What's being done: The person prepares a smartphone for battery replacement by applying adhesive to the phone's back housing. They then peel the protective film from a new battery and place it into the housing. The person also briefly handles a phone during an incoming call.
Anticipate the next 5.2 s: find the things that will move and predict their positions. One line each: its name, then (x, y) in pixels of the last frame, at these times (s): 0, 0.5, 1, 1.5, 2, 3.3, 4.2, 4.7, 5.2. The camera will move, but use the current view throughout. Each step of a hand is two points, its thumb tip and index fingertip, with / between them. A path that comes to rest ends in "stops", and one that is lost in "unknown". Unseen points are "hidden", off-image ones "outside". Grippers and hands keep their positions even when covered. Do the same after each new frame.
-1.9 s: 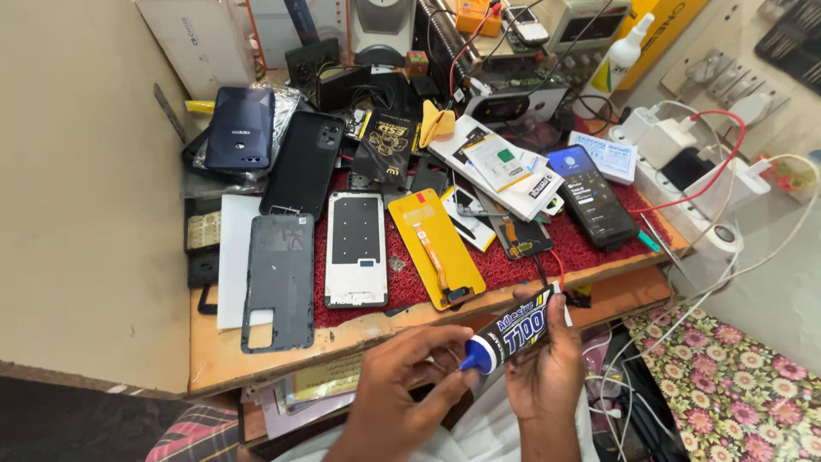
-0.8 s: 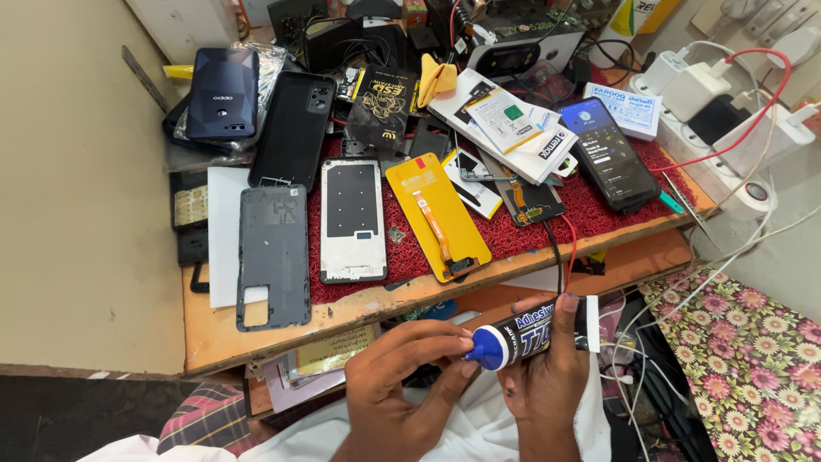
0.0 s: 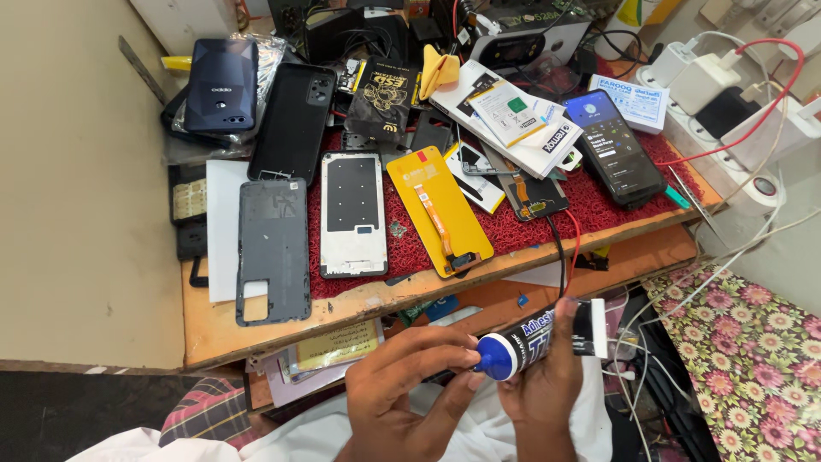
black adhesive tube with blue nozzle: (539, 339) (526, 336) (536, 313) (549, 316) (562, 318) (440, 233) (512, 313) (529, 314) (532, 325)
silver and black phone housing: (353, 214) (353, 214) (353, 214) (353, 214) (353, 214) (366, 246) (391, 363) (385, 380) (386, 385)
left hand: (480, 374)/(471, 352) (471, 373)/(460, 350) (298, 273)/(278, 235) (171, 408)/(129, 382) (225, 407)/(181, 385) (354, 316)/(281, 264) (211, 362)/(315, 275) (189, 396)/(313, 287) (205, 397)/(322, 294)
right hand: (578, 307)/(527, 316) (553, 303)/(510, 314) (550, 294)/(514, 328) (548, 286)/(516, 324) (579, 296)/(535, 337) (469, 246)/(430, 229) (595, 287)/(509, 267) (608, 303)/(517, 294) (611, 306)/(526, 291)

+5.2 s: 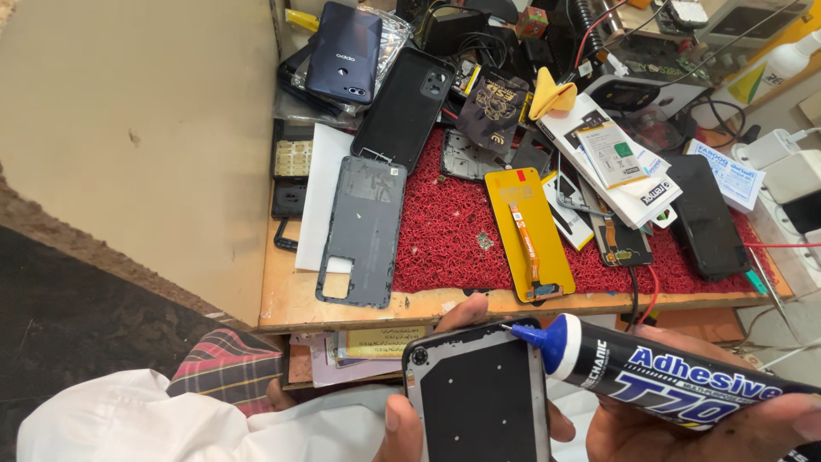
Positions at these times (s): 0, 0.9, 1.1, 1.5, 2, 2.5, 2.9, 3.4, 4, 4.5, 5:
black adhesive tube with blue nozzle: (680, 384) (671, 396) (676, 393) (675, 391) (669, 389) (679, 393) (651, 383) (643, 380) (650, 392) (637, 388) (629, 390)
silver and black phone housing: (477, 400) (476, 397) (472, 396) (472, 394) (471, 395) (463, 392) (465, 394) stops
left hand: (385, 381)/(473, 297) (399, 364)/(469, 299) (399, 362)/(467, 294) (404, 358)/(467, 290) (412, 369)/(468, 293) (402, 373)/(451, 291) (404, 370)/(452, 295) (404, 371)/(452, 299) (405, 384)/(448, 301) stops
right hand: (818, 393)/(663, 345) (800, 385)/(674, 337) (796, 395)/(677, 337) (802, 410)/(684, 340) (807, 432)/(679, 350) outside/(672, 358) (774, 429)/(645, 365) (766, 416)/(636, 354) (769, 431)/(648, 376) (753, 409)/(641, 371) (745, 431)/(630, 374)

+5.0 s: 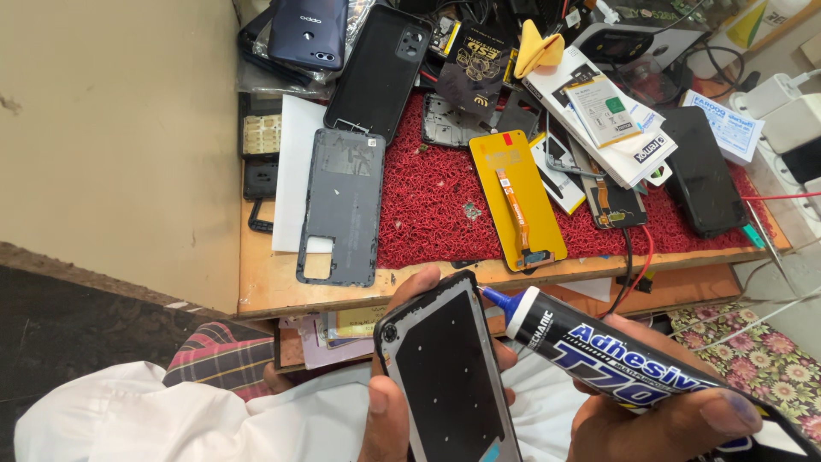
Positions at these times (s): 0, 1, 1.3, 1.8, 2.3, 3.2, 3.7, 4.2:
black adhesive tube with blue nozzle: (618, 357) (610, 368) (606, 367) (605, 371) (607, 375) (609, 395) (610, 404) (608, 417)
silver and black phone housing: (448, 375) (457, 378) (468, 382) (466, 383) (467, 383) (468, 381) (458, 374) (449, 372)
left hand: (371, 372)/(424, 275) (383, 381)/(404, 267) (403, 401)/(415, 277) (400, 399)/(417, 281) (401, 398)/(417, 279) (402, 395)/(412, 275) (382, 400)/(395, 267) (378, 377)/(387, 257)
right hand: (740, 397)/(621, 340) (729, 425)/(613, 356) (726, 428)/(611, 347) (724, 416)/(613, 351) (721, 420)/(609, 360) (712, 442)/(620, 394) (706, 439)/(623, 397) (637, 432)/(638, 396)

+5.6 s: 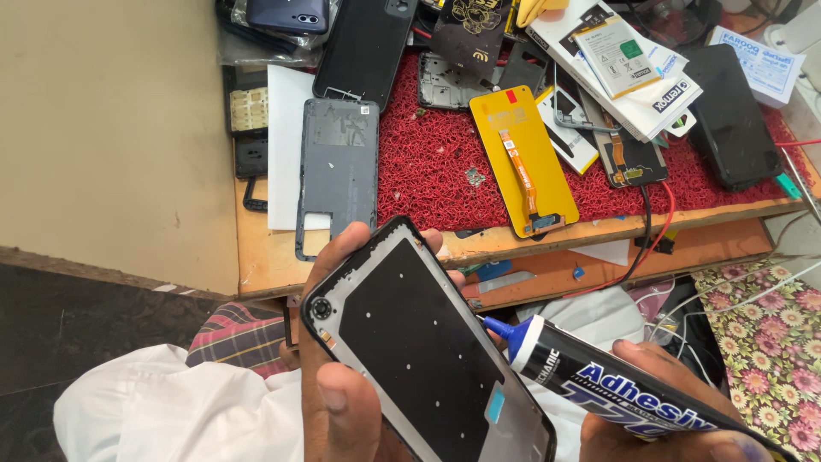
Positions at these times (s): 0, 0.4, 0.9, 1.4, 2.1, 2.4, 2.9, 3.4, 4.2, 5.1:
black adhesive tube with blue nozzle: (626, 394) (622, 397) (622, 405) (624, 411) (640, 422) (629, 420) (628, 421) (627, 427) (635, 437) (637, 441)
silver and black phone housing: (428, 348) (426, 346) (416, 341) (411, 341) (399, 339) (406, 345) (400, 343) (398, 340) (394, 338) (400, 344)
left hand: (327, 362)/(355, 232) (326, 362)/(350, 229) (305, 352)/(333, 229) (298, 357)/(320, 224) (273, 358)/(298, 225) (285, 362)/(310, 230) (284, 356)/(306, 228) (282, 355)/(304, 224) (280, 350)/(288, 221) (293, 371)/(294, 223)
right hand: (663, 364)/(693, 383) (629, 357)/(604, 377) (641, 362)/(617, 372) (669, 425)/(648, 379) (667, 425)/(646, 385) (649, 409)/(631, 386) (657, 388)/(630, 381) (674, 431)/(637, 388) (674, 445)/(635, 391) (682, 451)/(641, 397)

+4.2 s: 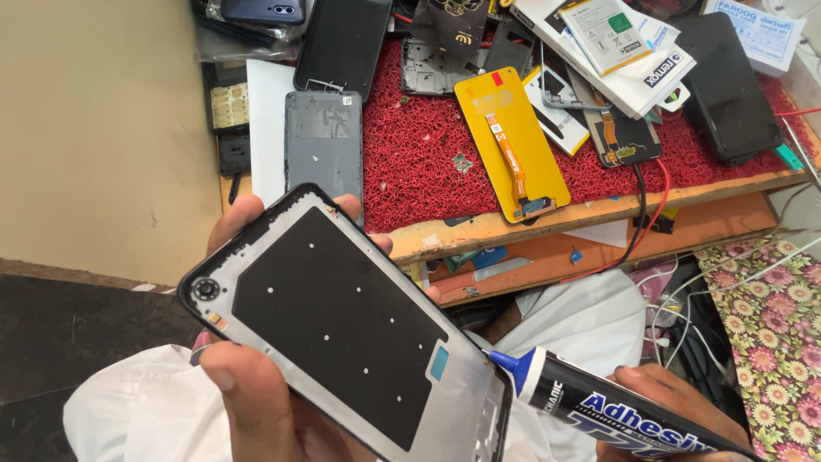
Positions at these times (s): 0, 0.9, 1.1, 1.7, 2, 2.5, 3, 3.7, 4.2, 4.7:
black adhesive tube with blue nozzle: (631, 418) (634, 422) (635, 425) (638, 428) (636, 429) (640, 433) (643, 436) (649, 436) (641, 437) (645, 445)
silver and black phone housing: (353, 327) (359, 333) (359, 337) (355, 334) (350, 330) (344, 324) (346, 323) (344, 339) stops
left hand: (210, 343)/(248, 214) (218, 364)/(254, 215) (214, 366)/(250, 217) (213, 359)/(245, 220) (207, 351)/(238, 216) (201, 344)/(232, 210) (213, 347)/(235, 205) (219, 385)/(220, 221) stops
right hand: (671, 425)/(632, 372) (679, 431)/(638, 378) (685, 439)/(638, 384) (710, 452)/(635, 383) (703, 454)/(633, 384) (653, 444)/(627, 393) (663, 452)/(631, 393) (650, 453)/(645, 388) (640, 460)/(621, 391) outside/(624, 398)

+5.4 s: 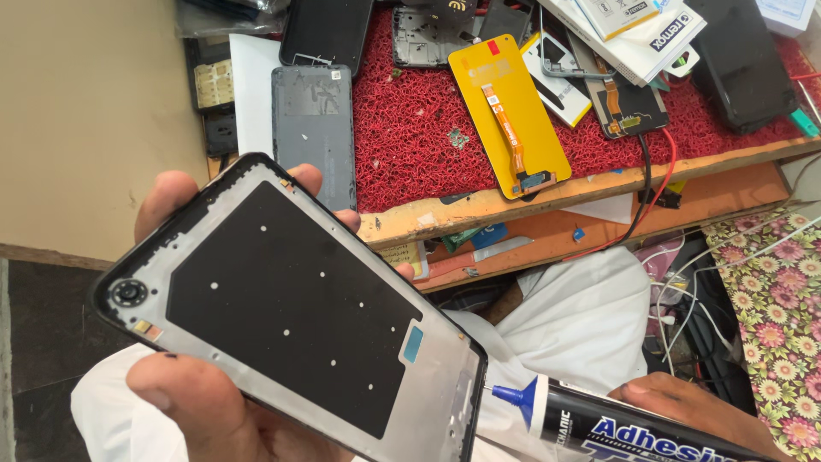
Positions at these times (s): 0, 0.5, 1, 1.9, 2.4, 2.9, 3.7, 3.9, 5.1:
black adhesive tube with blue nozzle: (645, 435) (636, 441) (606, 447) (578, 456) outside outside (665, 417) (657, 407) (651, 407)
silver and black phone housing: (309, 316) (312, 313) (311, 311) (299, 318) (299, 316) (293, 314) (317, 289) (311, 292) (297, 299)
left hand: (136, 371)/(179, 187) (148, 369)/(185, 178) (149, 364)/(187, 183) (133, 369)/(182, 189) (130, 367)/(184, 185) (125, 367)/(179, 183) (166, 301)/(210, 163) (166, 306)/(205, 172) (144, 324)/(180, 183)
right hand: (663, 443)/(630, 391) (657, 450)/(627, 392) (661, 451)/(632, 408) (663, 446)/(638, 419) (664, 449)/(643, 424) (665, 448)/(648, 427) (758, 407)/(672, 397) (671, 407)/(673, 368) (749, 421)/(652, 388)

